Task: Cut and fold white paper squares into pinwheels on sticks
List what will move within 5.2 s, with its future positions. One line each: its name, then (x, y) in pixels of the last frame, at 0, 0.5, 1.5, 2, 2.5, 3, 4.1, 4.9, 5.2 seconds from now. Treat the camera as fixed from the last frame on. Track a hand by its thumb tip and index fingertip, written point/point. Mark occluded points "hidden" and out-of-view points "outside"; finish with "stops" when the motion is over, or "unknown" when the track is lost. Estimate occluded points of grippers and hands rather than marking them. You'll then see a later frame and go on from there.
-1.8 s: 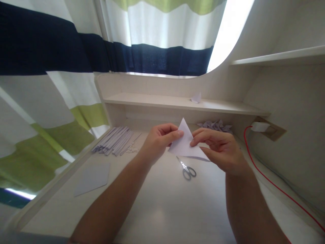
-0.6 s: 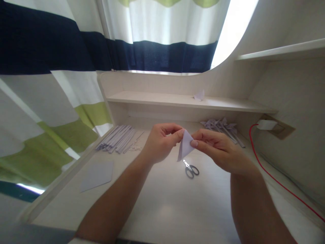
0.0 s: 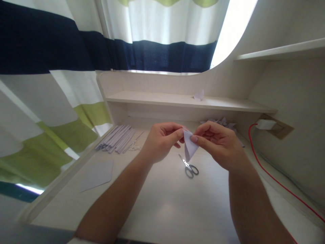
white paper square: (189, 144) (191, 144) (191, 142) (191, 143) (190, 138) (191, 137) (180, 137) (183, 136) (184, 135)
left hand: (190, 131)/(189, 133) (187, 133)/(191, 134) (191, 131)/(191, 131) (192, 132)/(188, 132) (187, 130)/(186, 129) (186, 131)/(186, 128) (178, 125)/(175, 124) stops
right hand: (192, 139)/(195, 138) (193, 138)/(198, 137) (193, 135)/(194, 134) (193, 136)/(194, 135) (191, 139)/(193, 134) (195, 138)/(197, 135) (192, 141)/(198, 143) (186, 133)/(187, 137) (186, 133)/(188, 137)

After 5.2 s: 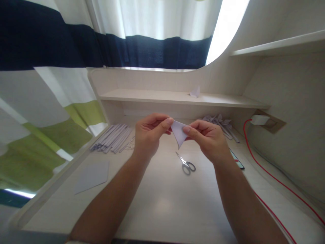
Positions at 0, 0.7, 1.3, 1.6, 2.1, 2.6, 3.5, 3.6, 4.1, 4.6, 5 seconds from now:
white paper square: (179, 133) (174, 121) (176, 138) (174, 139) (176, 142) (174, 140) (178, 132) stops
left hand: (173, 120)/(171, 121) (163, 114)/(162, 117) (179, 134)/(178, 136) (179, 132)/(175, 135) (179, 135)/(178, 138) (177, 131)/(170, 138) (176, 127)/(175, 129) (177, 126)/(175, 129) (175, 123)/(174, 123) stops
right hand: (182, 130)/(184, 135) (175, 131)/(174, 138) (184, 137)/(184, 146) (183, 137)/(183, 145) (183, 140)/(182, 146) (187, 138)/(188, 145) (189, 130)/(186, 141) (188, 131)/(185, 141) (188, 132)/(184, 138) (186, 143)/(182, 137) (186, 143)/(184, 139)

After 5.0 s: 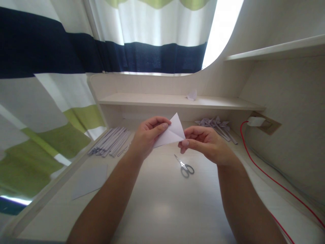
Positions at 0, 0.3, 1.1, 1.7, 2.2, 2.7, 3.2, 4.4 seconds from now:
white paper square: (173, 133) (173, 133) (173, 131) (185, 134) (165, 178) (159, 196) (166, 157) (155, 159)
black-handled scissors: (184, 167) (184, 167) (184, 167) (184, 167) (184, 167) (184, 167) (182, 166) (179, 187)
left hand: (170, 125)/(169, 124) (171, 124)/(170, 124) (170, 124)/(169, 123) (186, 143)/(184, 130) (163, 176)/(165, 174) (159, 200)/(157, 195) (164, 158)/(164, 157) (154, 160)/(152, 167)
right hand: (182, 145)/(180, 141) (182, 146)/(180, 140) (184, 139)/(181, 137) (185, 135)/(187, 140) (172, 188)/(177, 193) (180, 191)/(184, 193) (184, 170)/(191, 172) (173, 203)/(179, 195)

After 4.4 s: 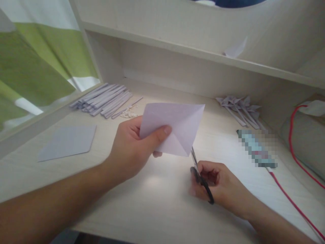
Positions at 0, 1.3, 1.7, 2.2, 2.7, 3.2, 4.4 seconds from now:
white paper square: (173, 128) (178, 128) (178, 128) (179, 128) (177, 124) (176, 124) (180, 131)
left hand: (171, 128)/(164, 139) (170, 132)/(164, 143) (172, 131)/(164, 143) (172, 129)/(162, 147) (168, 127)/(159, 142) (169, 126)/(159, 141) (173, 133)/(161, 147)
right hand: (187, 197)/(195, 185) (181, 200)/(192, 190) (182, 201)/(193, 191) (182, 199)/(193, 191) (181, 197)/(193, 191) (182, 191)/(199, 190) (183, 192)/(199, 190)

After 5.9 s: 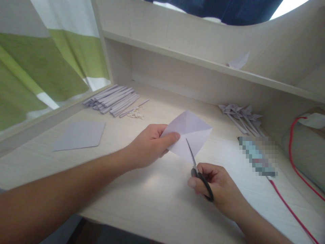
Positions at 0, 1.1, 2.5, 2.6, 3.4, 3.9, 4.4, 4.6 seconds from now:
white paper square: (185, 134) (184, 170) (179, 121) (180, 122) (183, 124) stops
black-handled scissors: (196, 169) (218, 157) (195, 172) stops
left hand: (180, 135)/(169, 147) (175, 164)/(170, 169) (173, 123)/(166, 133) (174, 125)/(167, 136) (179, 129)/(169, 140) (177, 130)/(166, 143) stops
right hand: (184, 183)/(200, 188) (195, 167)/(203, 167) (183, 187)/(191, 188) stops

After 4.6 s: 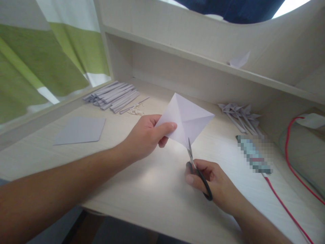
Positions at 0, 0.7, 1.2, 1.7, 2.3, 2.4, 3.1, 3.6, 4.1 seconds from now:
white paper square: (183, 121) (184, 122) (183, 122) (182, 121) (184, 125) (185, 126) (185, 127) (185, 130) (185, 130)
left hand: (177, 125)/(167, 140) (178, 127)/(166, 140) (177, 126)/(165, 141) (176, 126)/(165, 139) (178, 130)/(167, 142) (179, 131)/(167, 143) stops
right hand: (181, 183)/(189, 182) (181, 182)/(189, 182) (182, 180)/(190, 183) (182, 176)/(196, 185) (182, 178)/(194, 184) (182, 179)/(193, 183) (183, 174)/(196, 184) stops

